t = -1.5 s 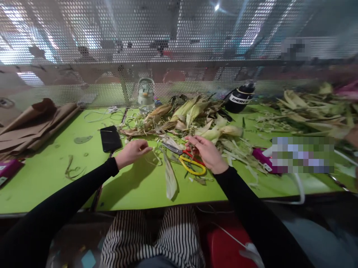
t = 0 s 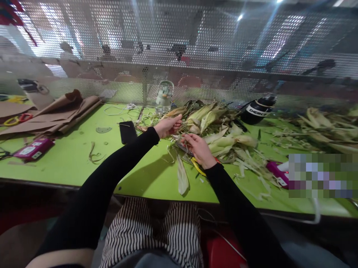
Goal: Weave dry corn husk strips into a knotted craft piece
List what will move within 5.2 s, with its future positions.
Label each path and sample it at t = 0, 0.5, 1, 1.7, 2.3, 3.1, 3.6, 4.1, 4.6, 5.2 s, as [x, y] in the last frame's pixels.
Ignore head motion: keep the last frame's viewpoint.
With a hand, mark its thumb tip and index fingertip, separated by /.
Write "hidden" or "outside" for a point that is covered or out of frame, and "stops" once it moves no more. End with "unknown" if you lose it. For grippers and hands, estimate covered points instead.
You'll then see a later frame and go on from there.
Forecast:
scissors with yellow and red handles: [196, 162] [196, 162] [196, 162] [196, 162] [209, 150] [204, 147] [203, 156] [203, 163] stops
small knotted corn husk piece: [182, 128] [183, 128] [188, 133] [179, 129] [176, 118] [180, 122] [173, 121] [183, 130] [185, 139] [185, 135]
left hand: [185, 117]/[181, 124] [184, 129]/[183, 129] [190, 133]/[183, 132] [180, 126]/[175, 126] [177, 124]/[175, 114] [180, 129]/[179, 120] [175, 126]/[172, 115] [184, 135]/[178, 122] [189, 140]/[186, 141] [186, 137]/[187, 140]
right hand: [183, 134]/[182, 138] [183, 126]/[184, 127] [184, 129]/[184, 132] [196, 148]/[199, 152] [205, 160]/[206, 160] [206, 150]/[196, 159] unknown

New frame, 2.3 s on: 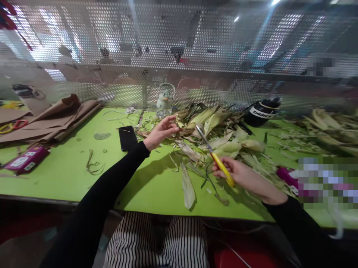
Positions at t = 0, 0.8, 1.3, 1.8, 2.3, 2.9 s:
scissors with yellow and red handles: [215, 157] [213, 158] [211, 167] [210, 173] stops
small knotted corn husk piece: [178, 123] [183, 127] [175, 126] [186, 135] [188, 144] [187, 141]
left hand: [180, 129]/[177, 118] [183, 134]/[182, 124] [177, 130]/[174, 119] [187, 141]/[180, 126] [193, 145]/[189, 146] [189, 142]/[190, 146]
right hand: [211, 168]/[212, 167] [214, 161]/[202, 168] unknown

